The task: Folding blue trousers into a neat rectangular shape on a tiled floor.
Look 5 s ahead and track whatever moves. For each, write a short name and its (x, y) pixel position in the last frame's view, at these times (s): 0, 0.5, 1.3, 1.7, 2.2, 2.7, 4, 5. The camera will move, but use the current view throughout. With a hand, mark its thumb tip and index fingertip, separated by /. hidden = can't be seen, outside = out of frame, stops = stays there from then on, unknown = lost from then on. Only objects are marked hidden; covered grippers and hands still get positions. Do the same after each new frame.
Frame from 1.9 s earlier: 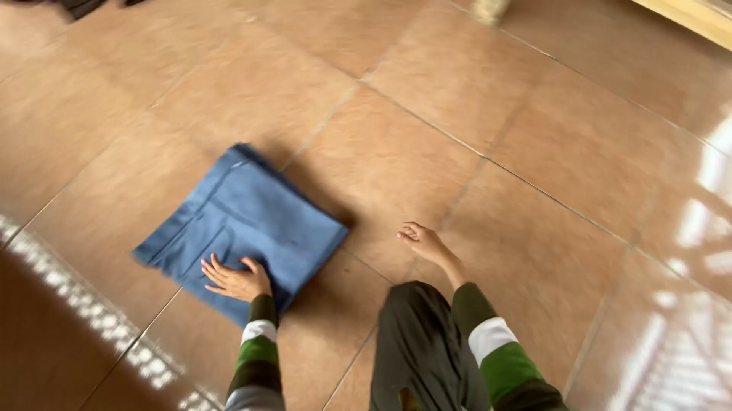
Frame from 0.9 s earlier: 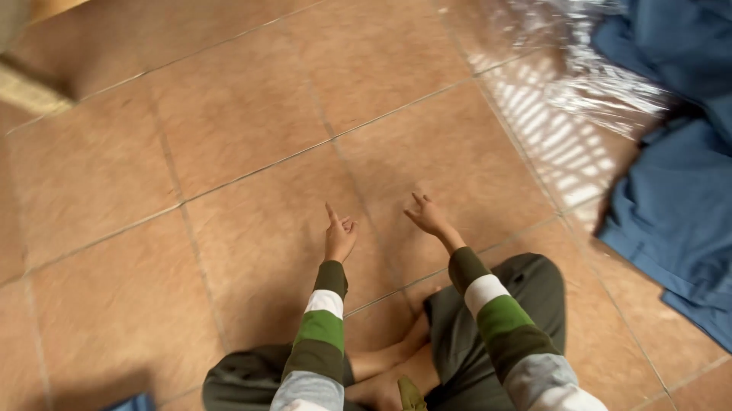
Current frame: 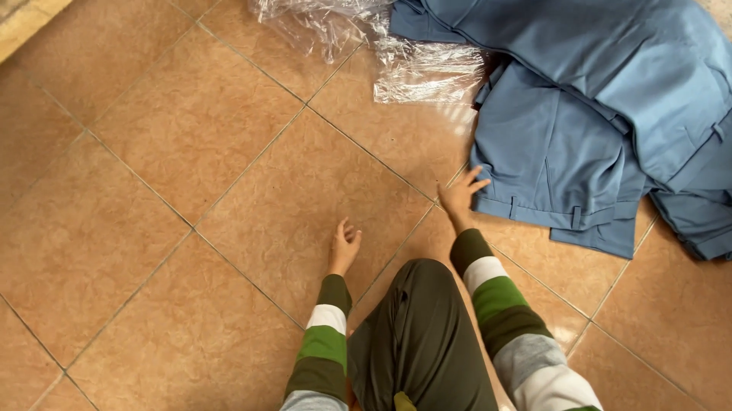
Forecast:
blue trousers: (551, 148) (506, 139) (370, 190) (342, 211) (313, 222) (223, 299) (198, 302) (158, 371)
left hand: (359, 233)/(345, 218) (381, 218)/(360, 206) (264, 288)/(234, 291) (193, 328)/(178, 340) (276, 300)/(239, 291) (150, 399)/outside (219, 363)/(155, 358) outside
right hand: (438, 185)/(481, 166) (401, 163)/(405, 157) (361, 192)/(380, 174) (380, 202)/(397, 173) (343, 214)/(340, 209) (259, 256)/(264, 242) (182, 217)/(187, 216) (156, 292)/(149, 283)

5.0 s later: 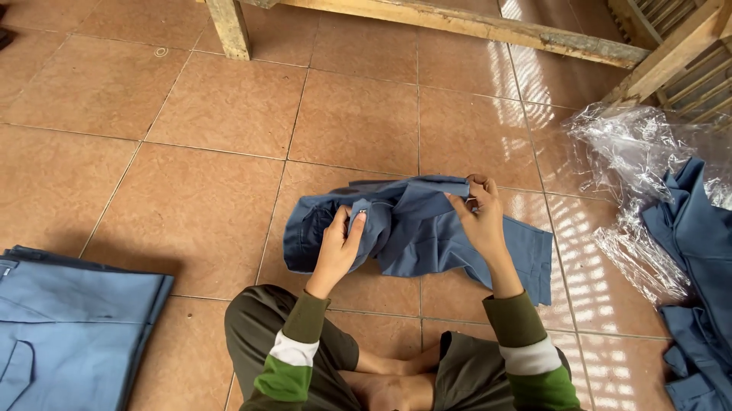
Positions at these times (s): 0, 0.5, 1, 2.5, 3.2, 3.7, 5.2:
blue trousers: (412, 226) (409, 226) (418, 229) (430, 211) (410, 200) (416, 208) (390, 171)
left hand: (363, 215)/(361, 225) (400, 210)/(385, 177) (415, 213)/(388, 182) (370, 256)/(356, 286) (368, 215)/(330, 230) (344, 194)/(344, 203) (402, 90)/(362, 75)
right hand: (453, 195)/(457, 188) (437, 199)/(452, 175) (452, 175)/(463, 203) (470, 147)/(478, 156) (460, 152)/(467, 144) (455, 163)/(469, 159) (429, 217)/(430, 201)

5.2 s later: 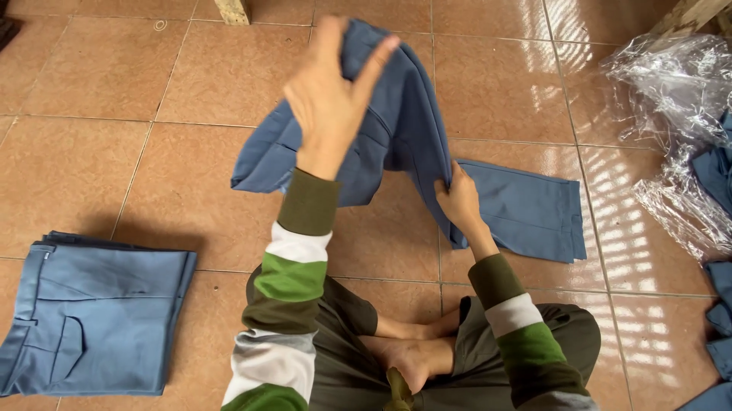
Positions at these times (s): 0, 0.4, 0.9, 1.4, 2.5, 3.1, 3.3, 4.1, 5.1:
blue trousers: (395, 137) (382, 137) (359, 142) (372, 145) (418, 212) (368, 195) (369, 195) (370, 196) (352, 191)
left hand: (396, 41)/(350, 28) (306, 15)/(266, 26) outside outside/(155, 8) (388, 252)/(360, 216) (298, 216)/(271, 183) (372, 229)/(355, 201) (343, 235)/(315, 211) (390, 198)/(383, 192)
right hand: (443, 183)/(444, 166) (480, 205)/(479, 209) (500, 193)/(515, 189) (601, 187)/(597, 182) (476, 244)/(492, 231) (507, 245)/(543, 227) (517, 246)/(520, 238) (540, 184)/(546, 189) (509, 214)/(523, 212)

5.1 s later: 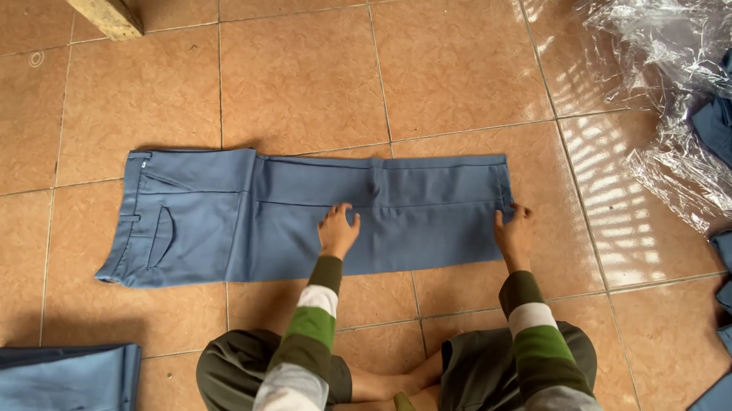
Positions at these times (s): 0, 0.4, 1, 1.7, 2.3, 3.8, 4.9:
blue trousers: (315, 217) (312, 223) (308, 222) (315, 218) (332, 221) (356, 222) (313, 225)
left hand: (358, 216)/(350, 209) (344, 183)/(344, 173) (328, 171)/(327, 165) (328, 170)/(328, 156) (358, 236)/(332, 214) (333, 243)/(307, 222) (429, 224)/(424, 220)
right hand: (495, 211)/(511, 205) (483, 188)/(485, 172) (499, 165)/(502, 159) (505, 165)/(520, 166) (446, 222)/(462, 202) (568, 218)/(565, 220) (429, 248)/(435, 237)

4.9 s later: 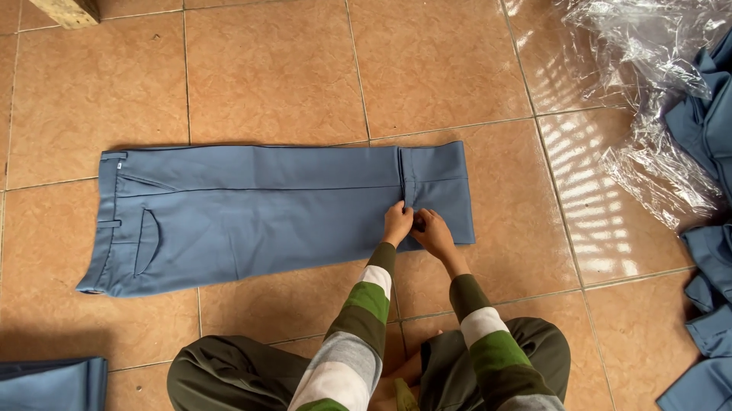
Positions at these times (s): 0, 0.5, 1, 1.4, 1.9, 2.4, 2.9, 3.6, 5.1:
blue trousers: (292, 213) (292, 214) (278, 211) (267, 210) (254, 212) (318, 212) (322, 211) stops
left hand: (410, 209)/(405, 205) (395, 203)/(390, 195) (326, 207)/(322, 200) (287, 213)/(283, 206) (259, 221)/(252, 217) (323, 222)/(317, 217) (331, 206)/(324, 199) (341, 204)/(329, 190) (372, 192)/(354, 168)
right hand: (411, 232)/(416, 222) (458, 213)/(465, 209) (431, 212)/(439, 206) (411, 208)/(415, 205) (386, 217)/(400, 208) (458, 207)/(464, 201) (461, 237)/(470, 203) (482, 237)/(484, 224) (406, 182)/(411, 162)

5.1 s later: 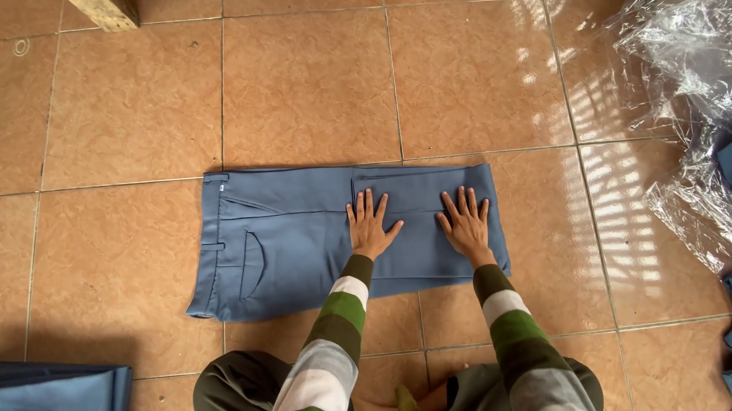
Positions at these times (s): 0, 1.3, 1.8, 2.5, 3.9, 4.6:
blue trousers: (349, 237) (349, 237) (353, 243) (393, 237) (366, 241) (346, 236)
left hand: (401, 222)/(383, 195) (391, 224)/(376, 198) (373, 246)/(350, 223) (408, 274)/(389, 248) (330, 235)/(325, 226) (270, 237)/(268, 231)
right hand: (438, 214)/(443, 192) (426, 241)/(433, 215) (490, 241)/(510, 222) (545, 226)/(553, 225) (454, 248)/(465, 236) (414, 238)/(417, 237)

